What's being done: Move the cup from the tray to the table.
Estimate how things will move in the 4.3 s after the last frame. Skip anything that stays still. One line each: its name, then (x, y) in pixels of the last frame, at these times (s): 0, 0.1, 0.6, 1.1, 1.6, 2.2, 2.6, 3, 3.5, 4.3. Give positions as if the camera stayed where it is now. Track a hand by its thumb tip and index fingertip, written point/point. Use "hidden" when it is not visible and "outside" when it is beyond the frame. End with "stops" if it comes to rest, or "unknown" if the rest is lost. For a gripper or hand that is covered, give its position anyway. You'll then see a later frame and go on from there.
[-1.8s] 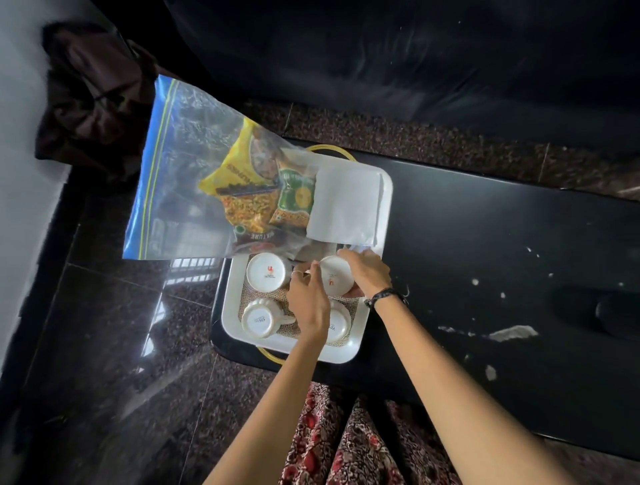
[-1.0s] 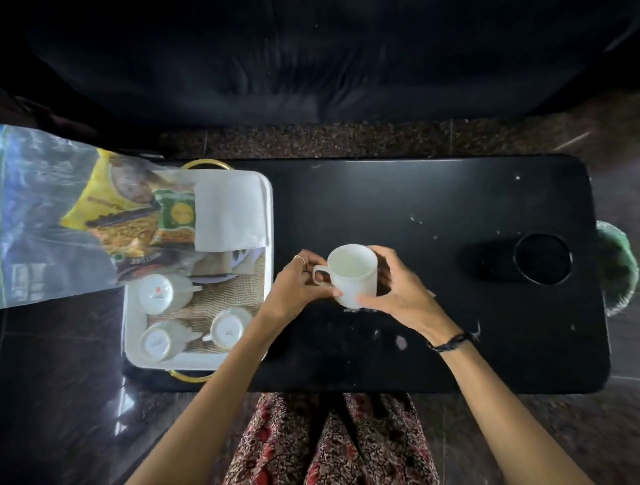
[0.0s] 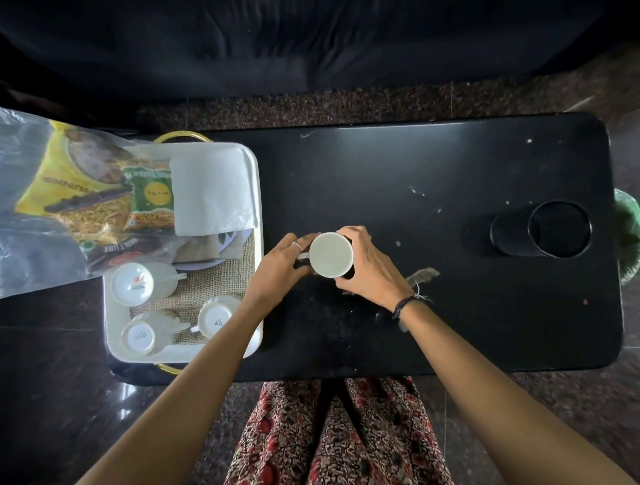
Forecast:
tall white mug: (142, 282) (142, 282) (142, 282) (145, 277) (154, 287) (227, 256) (373, 249) (436, 261) (422, 254) (417, 249)
left hand: (314, 265)/(316, 230) (315, 267)/(317, 230) (257, 267)/(256, 261) (145, 274)/(115, 272) (167, 281)/(123, 271) (227, 261)/(222, 233) (380, 289)/(361, 219) (434, 286)/(431, 230) (427, 277)/(419, 230) (416, 276)/(396, 227)
right hand: (333, 280)/(338, 232) (337, 277)/(339, 231) (270, 266)/(262, 255) (157, 252)/(170, 266) (148, 266)/(154, 275) (236, 253)/(234, 218) (412, 251)/(401, 238) (475, 261)/(469, 246) (458, 252)/(452, 245) (447, 256)/(446, 232)

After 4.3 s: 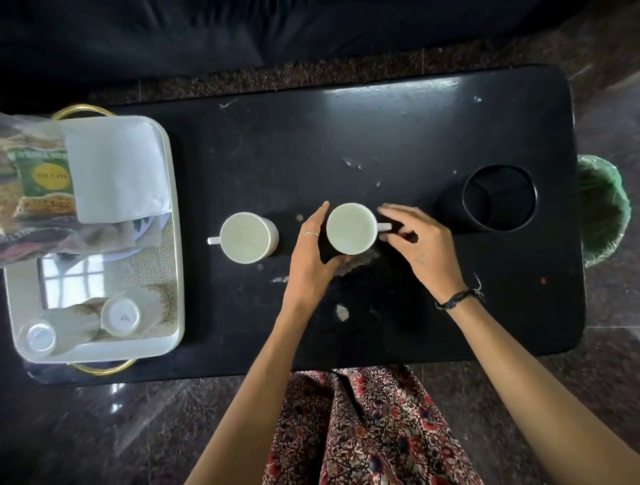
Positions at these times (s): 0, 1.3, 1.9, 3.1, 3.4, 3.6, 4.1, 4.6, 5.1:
white gold-trimmed teacup: (132, 311) (130, 311) (132, 315) (279, 302) (263, 304) (260, 306) (253, 301) stops
left hand: (350, 259)/(326, 205) (105, 327)/(120, 326) (98, 315)/(107, 321) (250, 311)/(253, 303) (237, 310)/(237, 302) (232, 312)/(234, 304) (229, 309)/(230, 301) (192, 324)/(191, 313) (41, 331)/(43, 321)
right hand: (382, 236)/(380, 208) (114, 283)/(155, 297) (116, 296)/(154, 295) (283, 327)/(293, 281) (270, 326)/(280, 283) (268, 327)/(276, 285) (263, 320)/(268, 279) (222, 331)/(220, 318) (75, 321)/(84, 313)

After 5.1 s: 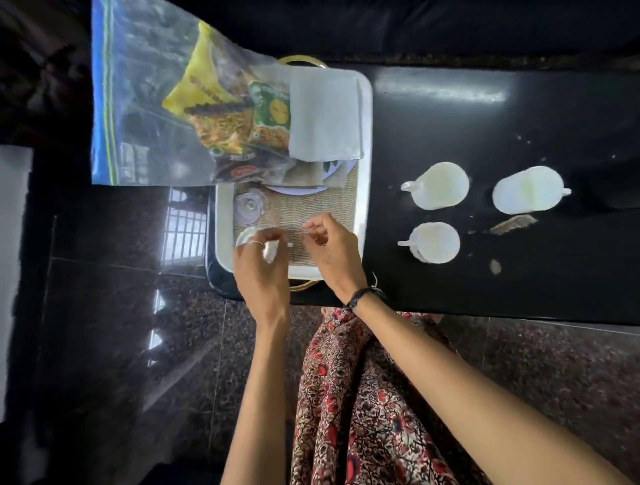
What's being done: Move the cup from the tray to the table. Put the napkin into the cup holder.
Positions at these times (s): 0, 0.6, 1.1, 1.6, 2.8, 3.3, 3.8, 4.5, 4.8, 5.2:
white gold-trimmed teacup: (256, 243) (262, 247) (311, 243) (472, 251) (514, 253) (514, 256) (529, 253) stops
left hand: (283, 235)/(281, 228) (245, 231)/(240, 235) (290, 232)/(284, 235) (480, 264)/(475, 239) (520, 273)/(506, 234) (518, 275)/(504, 236) (508, 263)/(503, 230) (374, 197)/(358, 175) (322, 179)/(296, 162) (301, 156)/(280, 142)
right hand: (301, 233)/(304, 230) (279, 239)/(280, 248) (338, 234)/(339, 227) (519, 244)/(516, 232) (552, 251)/(554, 248) (551, 255)/(552, 254) (577, 250)/(567, 238) (394, 186)/(394, 147) (325, 167)/(324, 129) (339, 133)/(351, 112)

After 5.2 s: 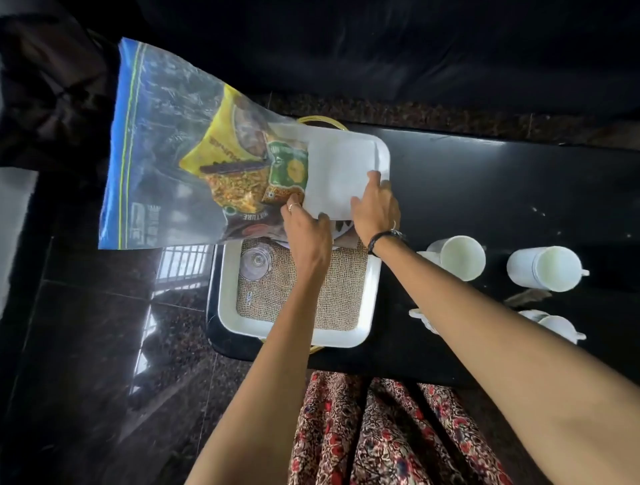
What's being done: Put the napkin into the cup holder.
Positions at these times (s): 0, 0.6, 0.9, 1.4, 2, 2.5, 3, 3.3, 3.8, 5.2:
white paper napkin: (340, 178) (350, 193) (372, 220) (460, 241) (529, 259) (565, 251) (580, 266) (560, 275) (551, 275) outside
left hand: (319, 216)/(298, 199) (325, 210)/(326, 214) (343, 230)/(346, 225) (424, 264)/(426, 197) (528, 271)/(504, 195) (552, 270)/(548, 201) (591, 299)/(602, 221) (542, 259)/(544, 256) (548, 262)/(551, 263) outside
right hand: (359, 195)/(372, 175) (363, 209)/(382, 187) (402, 223)/(419, 187) (502, 257)/(483, 220) (554, 268)/(549, 232) (561, 264)/(550, 243) (573, 268)/(559, 265) (578, 271)/(597, 246) (568, 272)/(555, 257) outside

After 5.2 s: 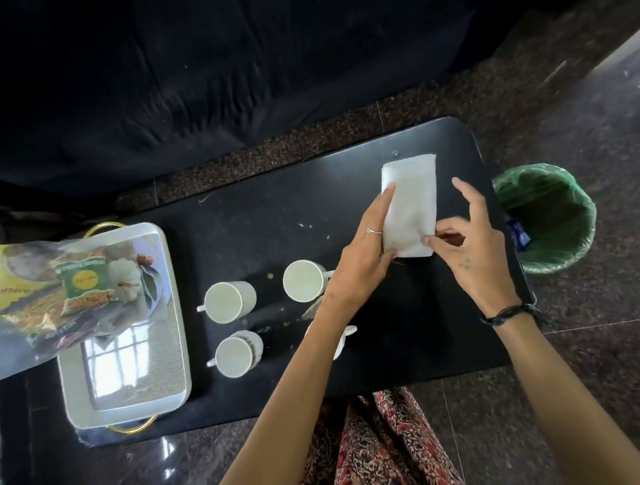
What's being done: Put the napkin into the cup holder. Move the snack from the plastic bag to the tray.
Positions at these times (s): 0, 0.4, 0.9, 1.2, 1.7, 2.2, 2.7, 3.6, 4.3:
white paper napkin: (409, 205) (416, 205) (405, 223) (412, 236) (413, 235) (411, 232) (422, 230) stops
clear zip bag with blue seal: (55, 300) (55, 300) (55, 300) (55, 300) (55, 300) (55, 300) (55, 300) (55, 300) (73, 280)
left hand: (389, 254)/(394, 182) (393, 239)/(399, 180) (389, 238)/(385, 217) (392, 239)/(394, 228) (398, 235)/(392, 228) (394, 227)/(390, 225) (362, 238)/(368, 229) (90, 333)/(76, 334) (27, 342)/(30, 340)
right hand: (420, 238)/(450, 178) (423, 231)/(456, 184) (419, 242)/(435, 204) (419, 238)/(422, 216) (421, 237)/(425, 205) (424, 231)/(434, 200) (389, 239)/(389, 222) (71, 323)/(70, 282) (37, 335)/(23, 287)

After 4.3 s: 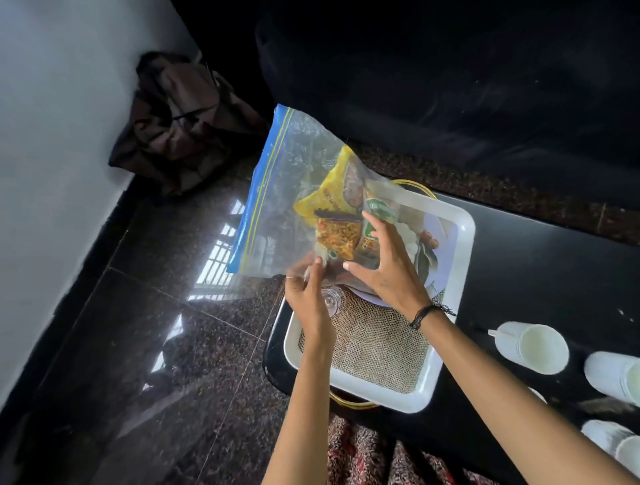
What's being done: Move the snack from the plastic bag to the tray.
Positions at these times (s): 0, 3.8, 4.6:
clear zip bag with blue seal: (308, 205) (565, 366) (505, 360)
yellow snack packet: (332, 188) outside outside
left hand: (320, 260)/(317, 258) (513, 350)/(509, 348) (559, 359)/(503, 330)
right hand: (345, 263)/(363, 210) outside outside

